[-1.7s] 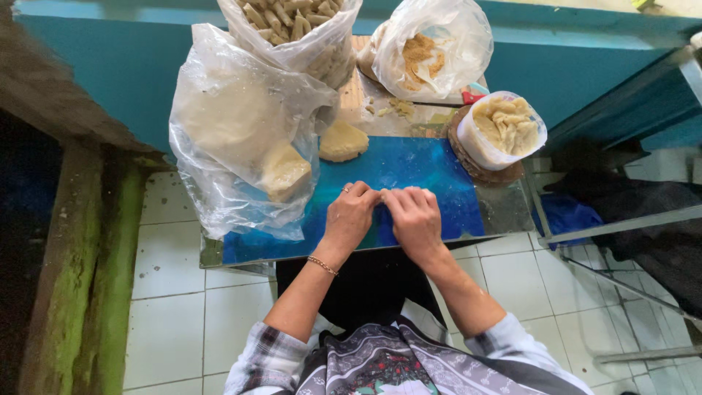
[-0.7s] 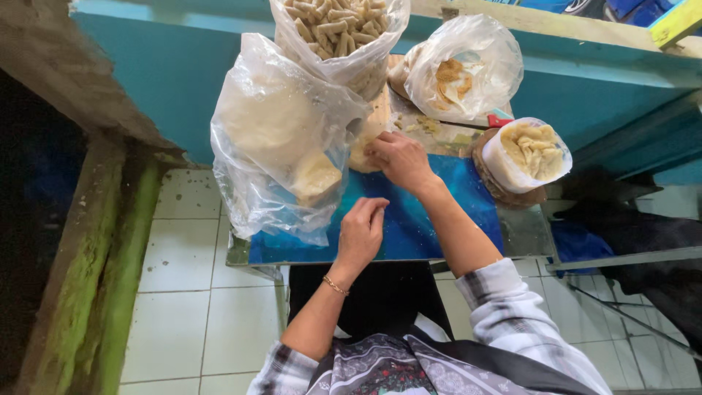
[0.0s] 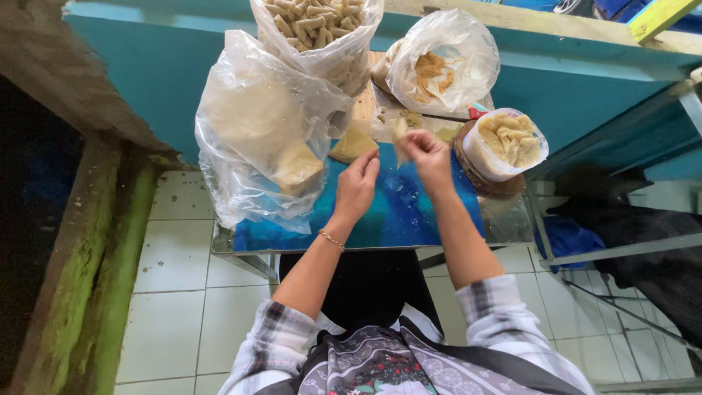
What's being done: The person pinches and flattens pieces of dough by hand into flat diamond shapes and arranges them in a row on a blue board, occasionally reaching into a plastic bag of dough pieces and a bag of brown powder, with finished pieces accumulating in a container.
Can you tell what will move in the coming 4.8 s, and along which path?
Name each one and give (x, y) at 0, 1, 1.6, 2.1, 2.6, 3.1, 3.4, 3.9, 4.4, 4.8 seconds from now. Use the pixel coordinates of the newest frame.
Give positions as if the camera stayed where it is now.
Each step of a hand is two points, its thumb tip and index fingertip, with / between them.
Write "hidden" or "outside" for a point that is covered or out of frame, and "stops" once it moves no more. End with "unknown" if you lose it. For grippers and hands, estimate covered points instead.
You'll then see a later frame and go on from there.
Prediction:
small stack of dough wrappers: (401, 138) (367, 186) (371, 188) (376, 194) (379, 186) (379, 190) (377, 191) (381, 192) (384, 197) (382, 198)
left hand: (374, 163)/(374, 152) (356, 182)/(360, 182) (364, 182)/(368, 183) (374, 189)/(376, 188) (375, 192)/(377, 189) (379, 197)/(379, 187) (378, 195)/(379, 188) (386, 200)/(382, 191) stops
right hand: (403, 140)/(403, 137) (407, 182)/(399, 168) (409, 172)/(407, 156) (386, 193)/(385, 184) (384, 204)/(388, 193) (390, 198)/(391, 186) (390, 200)/(389, 189) (393, 200)/(394, 196) (400, 193)/(398, 189) (400, 196)/(394, 194)

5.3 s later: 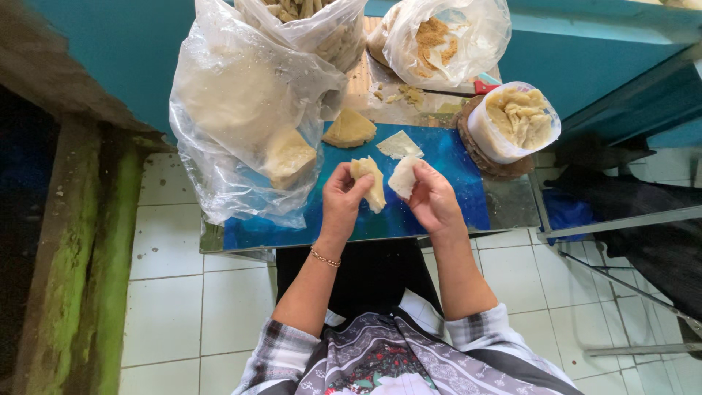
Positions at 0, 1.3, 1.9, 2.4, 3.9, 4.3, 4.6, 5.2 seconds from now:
thin diamond dough wrapper: (404, 176) (398, 153) stops
left hand: (369, 177)/(367, 172) (371, 175)/(368, 172) (378, 180)/(378, 175) (382, 183)/(378, 177) (359, 168)/(359, 168) (371, 175)/(369, 173) (368, 174)/(372, 173) (380, 184)/(376, 172)
right hand: (419, 167)/(410, 163) (404, 172)/(393, 163) (388, 186)/(386, 176) (390, 192)/(393, 186) (424, 159)/(426, 156) (381, 197)/(384, 185) (388, 193)/(388, 184) (387, 193)/(391, 182)

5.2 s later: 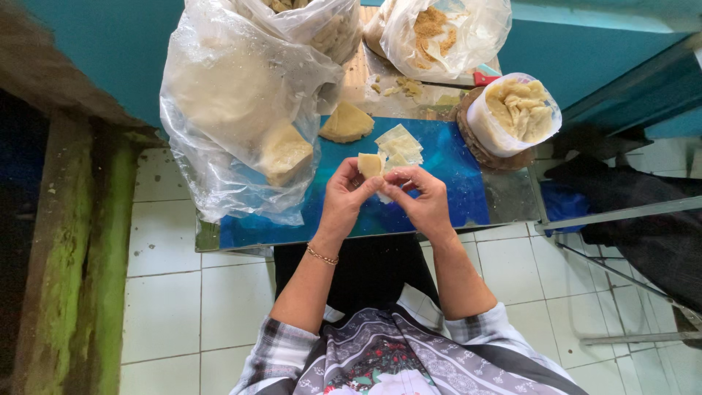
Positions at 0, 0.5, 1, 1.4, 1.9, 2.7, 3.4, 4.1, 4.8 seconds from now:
small stack of dough wrappers: (371, 168) (375, 171) (379, 176) (369, 179) (359, 176) (378, 185) (373, 177) (392, 179) (396, 188)
left hand: (378, 178)/(374, 166) (384, 184)/(380, 168) (381, 181)/(381, 176) (362, 171)/(363, 168) (354, 169)/(353, 165) (380, 179)/(379, 176) (373, 177)/(376, 172) (382, 192)/(389, 178) (387, 189)/(388, 179)
right hand: (385, 188)/(389, 176) (391, 191)/(394, 183) (390, 189)/(394, 178) (428, 169)/(428, 162) (396, 185)/(402, 181) (416, 183)/(416, 177) (408, 198)/(406, 188) (392, 195)/(400, 183) (401, 193)/(400, 187)

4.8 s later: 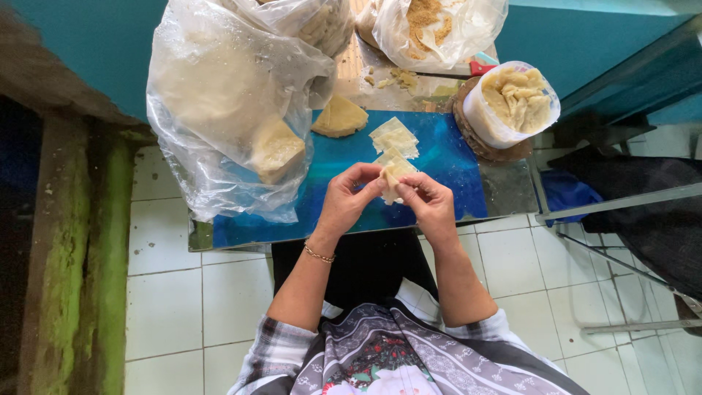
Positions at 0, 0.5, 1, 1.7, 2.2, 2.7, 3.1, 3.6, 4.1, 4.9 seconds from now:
small stack of dough wrappers: (393, 182) (393, 184) (392, 188) (356, 166) (385, 189) (376, 178) (360, 172) (379, 183) (397, 210) (400, 211)
thin diamond dough wrapper: hidden hidden hidden hidden hidden (427, 190) (397, 209) (393, 207) (396, 205) (400, 202)
left hand: (384, 183)/(385, 173) (390, 191)/(389, 176) (387, 191)/(387, 177) (356, 168)/(351, 159) (386, 190)/(383, 177) (367, 172)/(367, 169) (356, 167)/(357, 163) (366, 181)/(367, 176) (377, 211)/(377, 205) (372, 228)/(380, 218)
right hand: (398, 187)/(397, 181) (401, 186)/(402, 186) (406, 186)/(405, 183) (400, 213)/(403, 207) (395, 204)/(402, 188) (436, 192)/(440, 183) (397, 228)/(400, 220) (399, 220)/(399, 217) (420, 214)/(415, 200) (432, 192)/(438, 178)

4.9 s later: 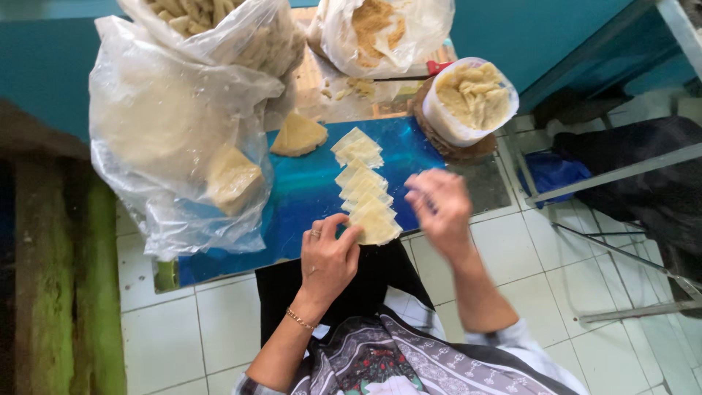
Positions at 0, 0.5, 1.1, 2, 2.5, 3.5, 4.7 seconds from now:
thin diamond dough wrapper: (360, 151) (360, 151) (360, 151) (360, 151) (360, 151) (358, 174) (358, 171)
left hand: (352, 241)/(359, 230) (350, 241)/(354, 228) (355, 239)/(359, 227) (366, 235)/(365, 229) (366, 236)/(365, 230) (352, 208)/(357, 197) (340, 171)/(339, 165)
right hand: (409, 197)/(412, 182) (471, 147)/(483, 115) (446, 169)/(440, 158) (405, 153)/(379, 149) (411, 191)/(380, 188) (400, 185)/(373, 184) (374, 164)/(377, 137)

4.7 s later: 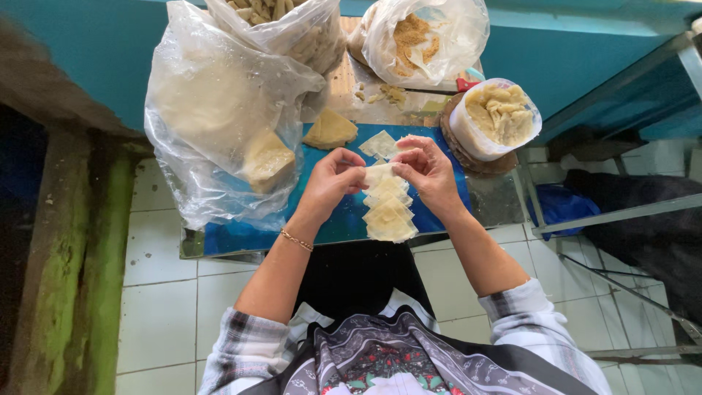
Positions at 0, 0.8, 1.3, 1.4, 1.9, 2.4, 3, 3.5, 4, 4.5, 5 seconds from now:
thin diamond dough wrapper: (380, 172) (382, 157) (382, 144) (383, 144) (381, 160) (382, 154) stops
left hand: (361, 171)/(360, 166) (364, 155)/(361, 150) (377, 166)/(373, 162) (378, 166)/(374, 164) (376, 178)/(375, 176) (375, 175)/(376, 172) (374, 174)/(374, 170) (374, 170)/(377, 161) (368, 183)/(371, 179) (368, 179)/(372, 175) (364, 182)/(369, 177)
right hand: (394, 168)/(401, 143) (400, 162)/(399, 141) (392, 128)/(385, 108) (390, 128)/(383, 110) (405, 169)/(382, 153) (410, 166)/(393, 146) (408, 166)/(394, 146) (412, 162)/(398, 143) (410, 153)/(378, 145) (406, 130)/(384, 115) (390, 195)/(385, 162)

